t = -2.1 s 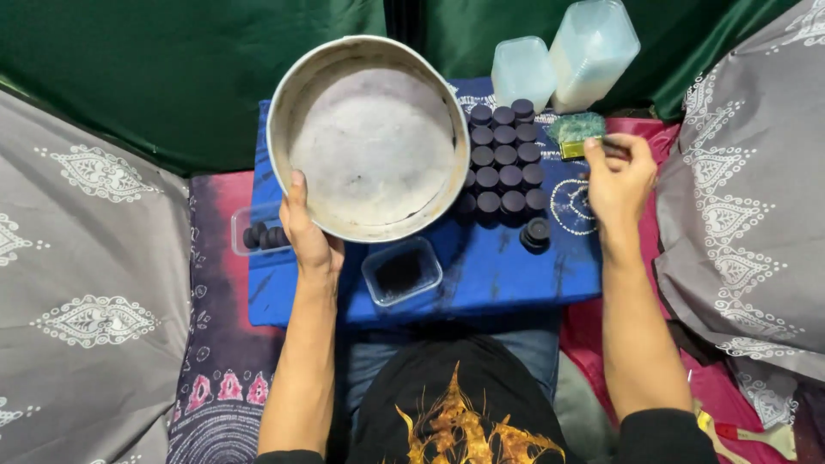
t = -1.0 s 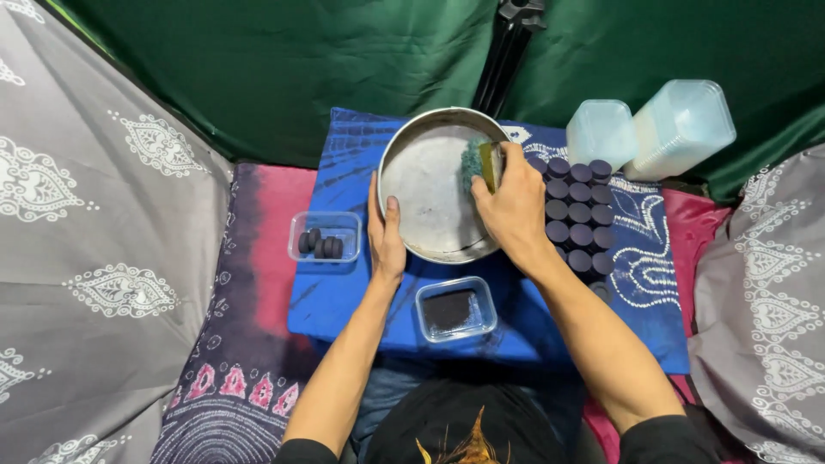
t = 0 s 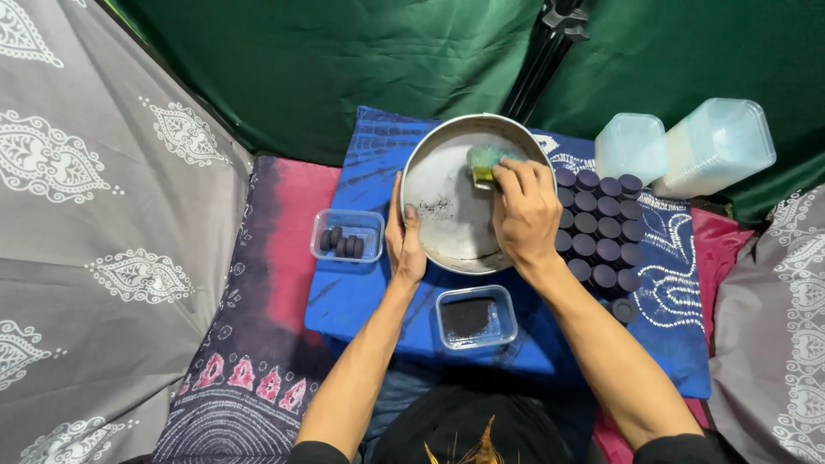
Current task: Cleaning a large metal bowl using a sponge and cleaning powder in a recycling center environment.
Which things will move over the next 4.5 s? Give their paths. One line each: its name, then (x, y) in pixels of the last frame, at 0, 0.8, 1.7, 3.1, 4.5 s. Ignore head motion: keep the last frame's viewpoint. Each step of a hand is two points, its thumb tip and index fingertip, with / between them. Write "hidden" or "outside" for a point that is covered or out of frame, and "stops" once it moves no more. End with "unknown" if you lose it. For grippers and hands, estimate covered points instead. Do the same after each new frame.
green and yellow scrubbing brush: (485, 166) (445, 212) (434, 206) (506, 174) (498, 191)
left hand: (411, 204)/(402, 170) (409, 209)/(402, 172) (416, 212)/(404, 173) (419, 215)/(394, 179) (429, 217)/(397, 182)
right hand: (503, 182)/(493, 170) (450, 217)/(448, 218) (438, 218)/(438, 217) (508, 194)/(514, 183) (499, 210)/(508, 200)

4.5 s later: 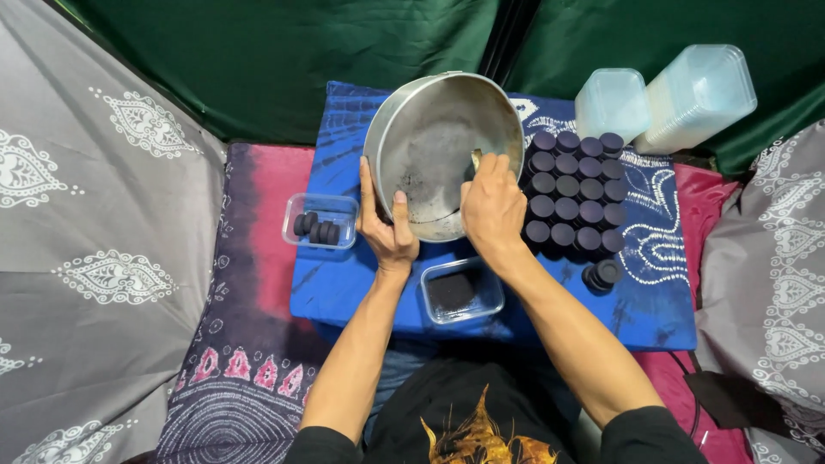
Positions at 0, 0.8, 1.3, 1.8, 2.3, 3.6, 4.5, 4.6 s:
green and yellow scrubbing brush: (474, 162) (477, 153) (489, 149) (431, 115) (493, 112) (406, 147) (377, 151) (391, 160)
left hand: (403, 194)/(368, 160) (410, 197)/(371, 160) (403, 195)/(367, 158) (409, 194)/(375, 153) (400, 184)/(366, 149) (389, 181)/(363, 151) (393, 190)/(361, 150) (388, 186)/(364, 148)
right hand: (477, 182)/(485, 171) (482, 177)/(488, 151) (485, 168)/(496, 150) (436, 108)/(430, 103) (481, 127)/(501, 126) (404, 148)/(413, 152) (373, 165)/(382, 167) (394, 165)/(400, 162)

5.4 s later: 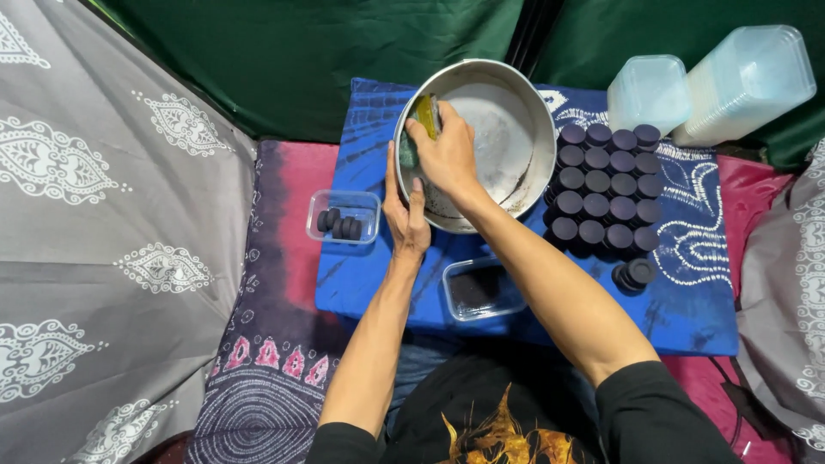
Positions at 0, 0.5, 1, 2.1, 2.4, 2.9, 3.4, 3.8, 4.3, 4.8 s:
green and yellow scrubbing brush: (420, 125) (499, 121) (428, 107) (402, 150) (437, 138) (408, 176) (452, 148) (425, 160) (423, 164) (427, 146)
left hand: (419, 178)/(394, 143) (411, 176)/(390, 140) (411, 179)/(388, 141) (397, 177)/(386, 146) (397, 178)/(389, 144) (388, 171)/(391, 143) (396, 167)/(401, 136) (392, 168)/(405, 138) (404, 176)/(400, 139) (401, 180)/(399, 140)
right hand: (405, 124)/(420, 119) (489, 114)/(499, 125) (416, 101)/(428, 110) (407, 167)/(399, 147) (450, 157)/(446, 133) (420, 188)/(409, 172) (462, 166)/(464, 148) (414, 166)/(431, 165) (417, 177)/(430, 173) (424, 151)/(438, 152)

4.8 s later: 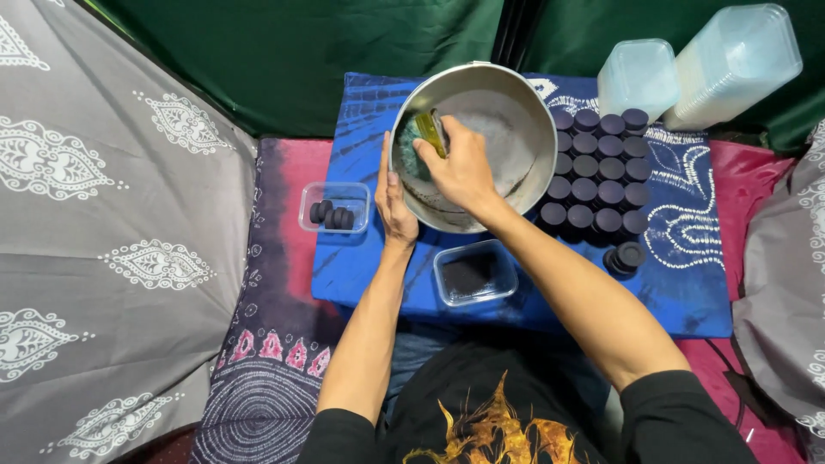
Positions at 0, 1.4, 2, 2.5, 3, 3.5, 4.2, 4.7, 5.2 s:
round metal bowl: (473, 147) (475, 144) (473, 142) (469, 140) (475, 141) (467, 138) (458, 134) stops
green and yellow scrubbing brush: (420, 138) (457, 108) (459, 96) (472, 127) (425, 125) (496, 116) (490, 127) (468, 88) (456, 118)
left hand: (395, 172)/(393, 133) (402, 179)/(392, 139) (401, 176)/(391, 135) (400, 175)/(389, 139) (406, 178)/(392, 139) (406, 180)/(387, 141) (403, 182)/(379, 142) (409, 188)/(382, 148) (411, 186)/(381, 149)
right hand: (417, 143)/(432, 144) (468, 118)/(480, 113) (466, 119)/(469, 94) (486, 143)/(484, 129) (425, 127)/(415, 123) (504, 129)/(513, 122) (496, 149)/(507, 138) (480, 86)/(485, 70) (468, 128)/(471, 122)

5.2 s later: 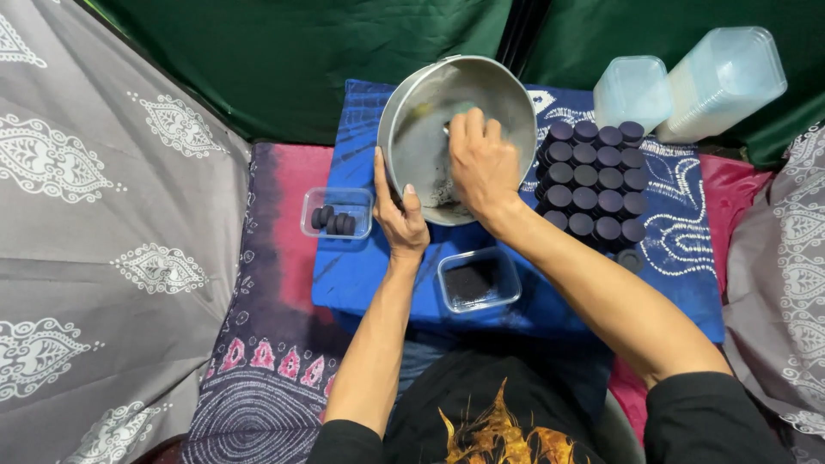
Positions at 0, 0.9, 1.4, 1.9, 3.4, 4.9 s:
green and yellow scrubbing brush: (454, 124) (440, 90) (452, 84) (460, 95) (479, 100) (457, 95)
right hand: (466, 134)/(468, 128) (449, 85)/(455, 90) (459, 77)/(466, 89) (469, 109)/(473, 102) (491, 106)/(496, 103) (469, 112)/(466, 79)

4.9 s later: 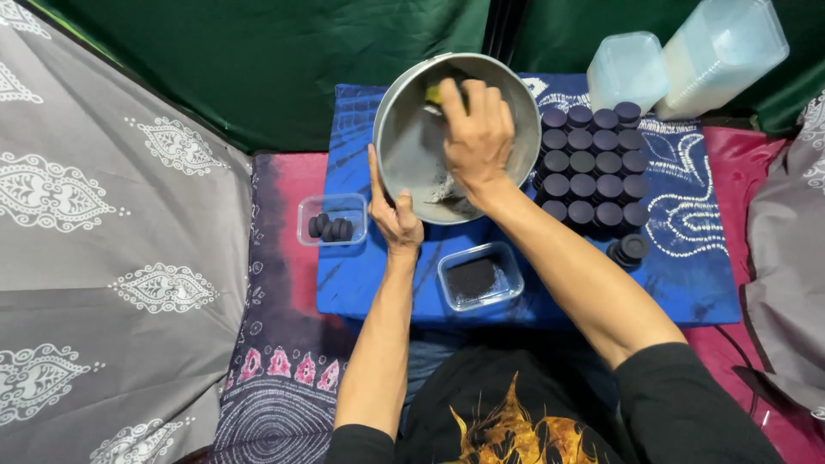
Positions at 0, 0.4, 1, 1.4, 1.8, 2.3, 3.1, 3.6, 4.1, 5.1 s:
green and yellow scrubbing brush: (440, 95) (423, 137) (410, 131) (429, 165) (407, 152) (410, 150) (421, 161) (407, 129) (440, 88) (462, 104)
left hand: (408, 197)/(375, 150) (399, 190)/(380, 149) (398, 183)/(378, 144) (393, 183)/(373, 144) (395, 182)/(374, 142) (392, 186)/(370, 144) (388, 181)/(362, 144) (394, 188)/(369, 147) (398, 190)/(367, 148) (403, 192)/(371, 149)
right hand: (453, 111)/(446, 79) (443, 159)/(431, 129) (400, 134)/(414, 115) (433, 179)/(441, 160) (405, 160)/(409, 120) (414, 160)/(414, 126) (435, 165)/(429, 158) (414, 139)/(403, 130) (456, 94)/(457, 75) (464, 122)/(465, 108)

